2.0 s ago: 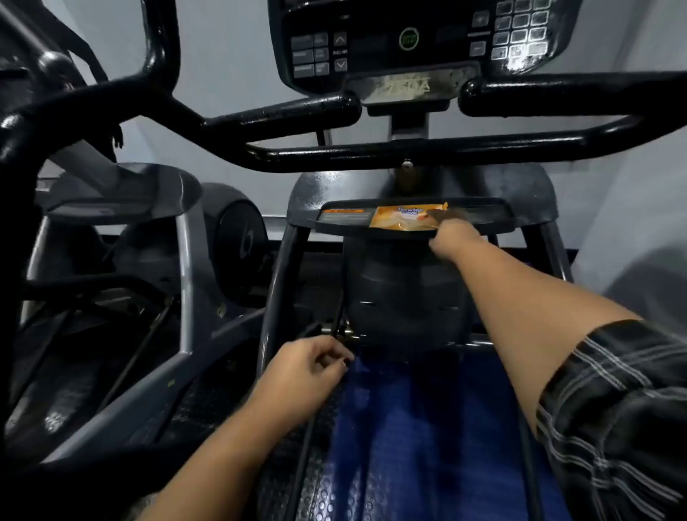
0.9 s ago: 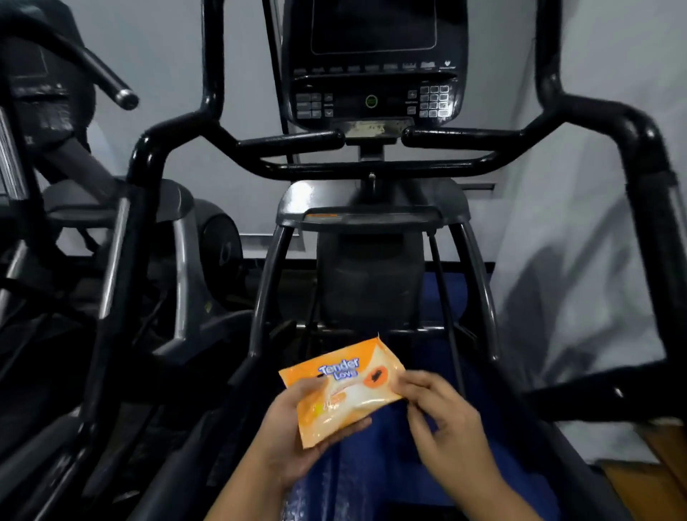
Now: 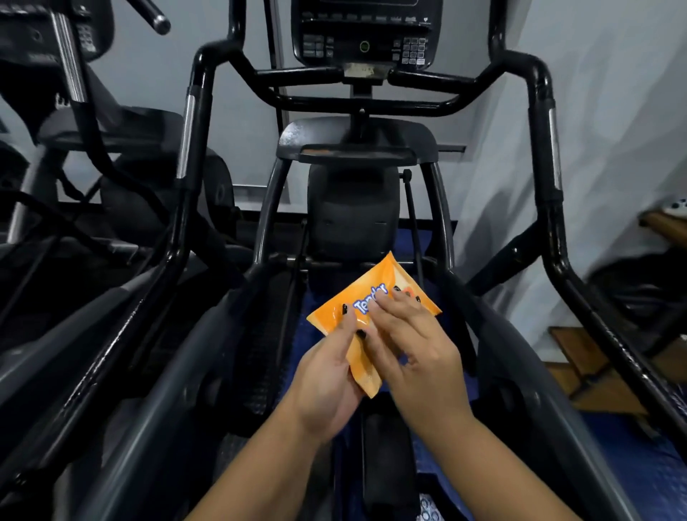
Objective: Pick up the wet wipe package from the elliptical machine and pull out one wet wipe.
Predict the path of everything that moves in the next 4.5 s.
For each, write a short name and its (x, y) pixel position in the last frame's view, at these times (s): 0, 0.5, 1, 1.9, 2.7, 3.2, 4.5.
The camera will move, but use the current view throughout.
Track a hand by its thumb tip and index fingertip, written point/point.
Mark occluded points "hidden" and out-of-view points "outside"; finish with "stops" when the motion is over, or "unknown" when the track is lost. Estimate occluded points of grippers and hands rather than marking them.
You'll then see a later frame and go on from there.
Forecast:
orange wet wipe package: (371, 318) (382, 322) (390, 324) (368, 317) (364, 325) (362, 351) (307, 340)
white wet wipe: hidden hidden hidden (372, 308) (374, 319) (401, 325) (375, 363)
left hand: (351, 309)/(390, 304) (358, 309)/(404, 306) (351, 301)/(379, 296) (348, 280)/(363, 283) (352, 299)/(360, 292) (341, 322)/(353, 315) (317, 339)/(310, 300)
right hand: (369, 327)/(370, 301) (386, 331)/(381, 305) (446, 269)/(429, 271) (374, 322)/(376, 308) (396, 330)/(380, 324) (440, 302)/(428, 295) (324, 305)/(331, 298)

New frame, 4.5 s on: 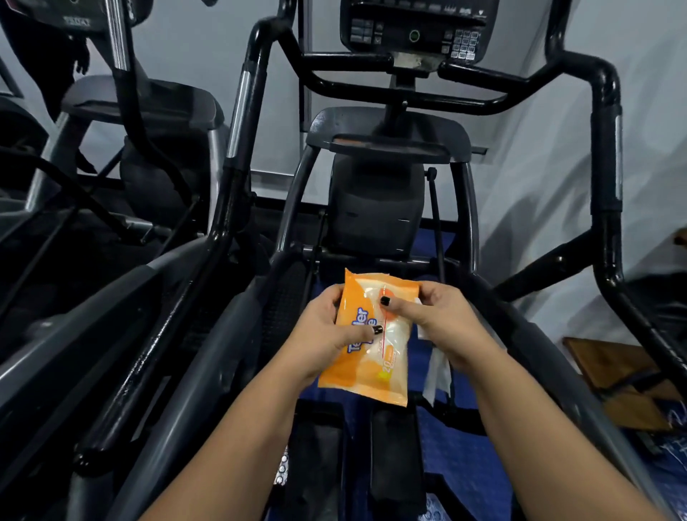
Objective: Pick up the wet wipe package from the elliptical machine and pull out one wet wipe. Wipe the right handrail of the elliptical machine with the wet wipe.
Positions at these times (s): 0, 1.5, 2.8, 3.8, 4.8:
orange wet wipe package: (372, 337) (398, 127) (399, 147) stops
white wet wipe: (437, 365) (402, 170) (400, 218) (486, 339) (545, 445)
left hand: (377, 336)/(368, 295) (346, 221)/(348, 217) (367, 220)/(371, 219) (484, 340)/(466, 306) (515, 368)/(511, 379)
right hand: (385, 301)/(389, 294) (408, 139)/(406, 144) (436, 211)/(438, 200) (502, 326)/(500, 332) (592, 447)/(614, 425)

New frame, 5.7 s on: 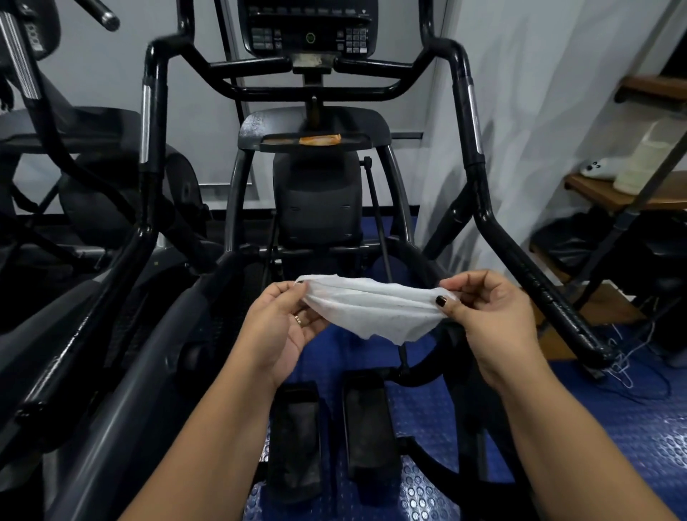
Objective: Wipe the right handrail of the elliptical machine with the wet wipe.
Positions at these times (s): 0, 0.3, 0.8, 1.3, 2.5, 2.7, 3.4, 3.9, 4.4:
white wet wipe: (372, 308) (367, 317) (382, 314) (381, 313) (407, 283) (426, 290) (556, 302) (587, 326) (562, 336)
left hand: (306, 285)/(306, 287) (307, 293)/(314, 292) (312, 298)/(316, 266) (323, 278)/(342, 267) (347, 297)/(348, 242) (368, 297)/(366, 257) (475, 280)/(487, 281) (531, 318)/(536, 343) (529, 325)/(530, 339)
right hand: (437, 300)/(446, 285) (441, 293)/(453, 285) (460, 299)/(445, 290) (455, 327)/(449, 306) (471, 318)/(480, 269) (502, 304)/(501, 277) (657, 278)/(666, 277) (660, 293)/(654, 299) (605, 287)/(620, 301)

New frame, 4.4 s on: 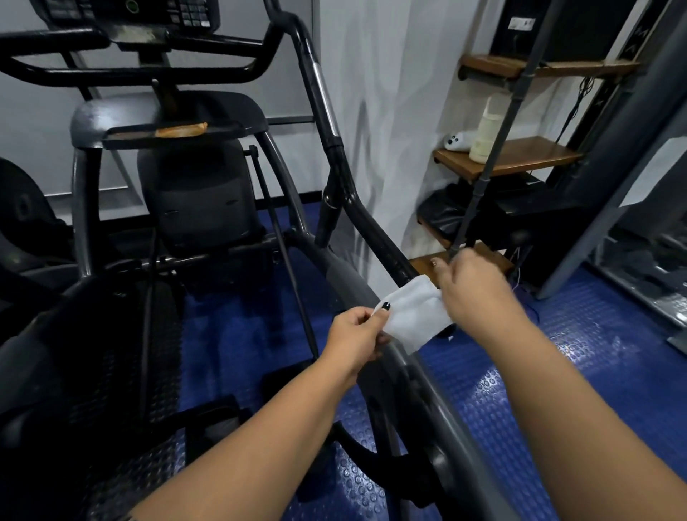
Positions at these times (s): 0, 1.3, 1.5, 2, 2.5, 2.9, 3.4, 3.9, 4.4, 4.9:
white wet wipe: (414, 313) (420, 306) (419, 309) (413, 301) (408, 294) (404, 288) (421, 320) (415, 312) (409, 304) (421, 314)
left hand: (386, 307)/(390, 321) (320, 363)/(326, 361) (317, 359)/(323, 360) (319, 343)/(325, 345) (303, 338)/(311, 340) (294, 358)/(297, 359) (309, 379)/(312, 380) (316, 376)/(319, 378) (307, 391)/(310, 393) (328, 397)/(331, 399)
right hand: (440, 260)/(456, 270) (432, 271)/(429, 297) (431, 286)/(437, 305) (416, 288)/(422, 278) (388, 263)/(398, 250) (385, 291)/(397, 287) (415, 310)/(432, 311) (414, 298)/(424, 277) (388, 302)/(399, 302) (412, 306)/(434, 317)

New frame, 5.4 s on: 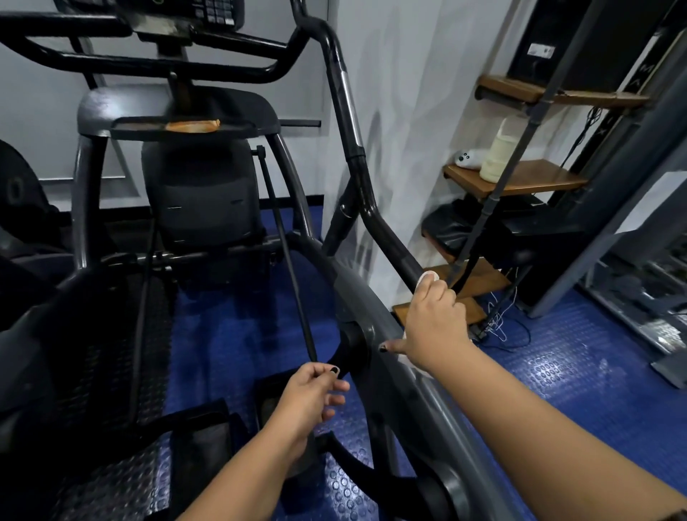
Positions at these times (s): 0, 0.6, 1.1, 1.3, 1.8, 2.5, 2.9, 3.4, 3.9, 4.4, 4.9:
white wet wipe: (414, 317) (389, 265) (411, 296) (420, 305) (442, 321) (398, 265) (416, 310) (440, 340) (419, 317) (383, 270) (356, 234)
left hand: (334, 371)/(336, 373) (311, 334)/(313, 329) (320, 344)/(323, 340) (335, 355)/(338, 351) (345, 380)/(350, 376) (310, 390)/(314, 386) (322, 404)/(326, 399) (354, 427)/(359, 423) (355, 385)/(359, 381) (311, 330)/(312, 326) (298, 321)/(301, 317)
right hand: (391, 333)/(440, 271) (380, 259)/(395, 257) (404, 298)/(414, 296) (426, 311)/(436, 302) (445, 346)/(463, 309) (400, 279)/(405, 270) (410, 307)/(417, 307) (444, 340)/(447, 357) (421, 322)/(444, 287) (388, 244)/(394, 233) (353, 214)/(358, 222)

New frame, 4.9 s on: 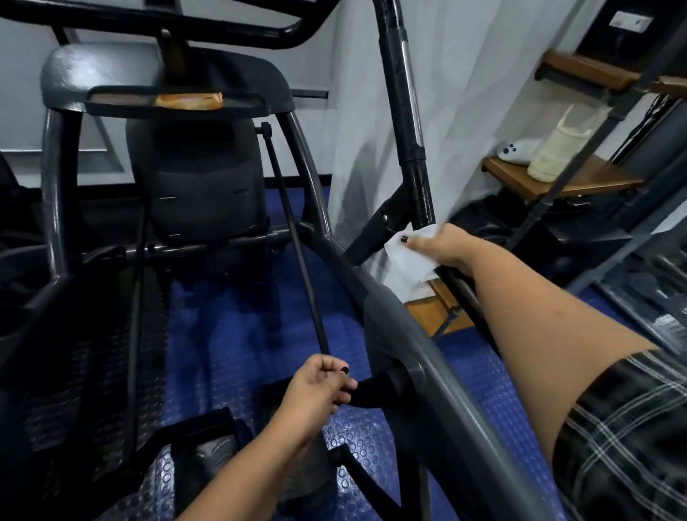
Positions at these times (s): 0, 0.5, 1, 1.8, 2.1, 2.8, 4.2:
white wet wipe: (410, 260) (459, 291) (454, 289) (444, 286) (466, 314) (537, 414) (449, 268)
left hand: (341, 377)/(344, 372) (336, 373)/(342, 369) (323, 357)/(328, 353) (322, 422)/(331, 416) (347, 433)/(357, 425) (366, 437)/(377, 429) (321, 408)/(333, 402)
right hand: (408, 235)/(411, 243) (471, 271)/(475, 284) (454, 270)/(458, 264) (437, 287)/(444, 286) (459, 315)/(464, 313) (542, 410)/(561, 409) (427, 299)/(460, 256)

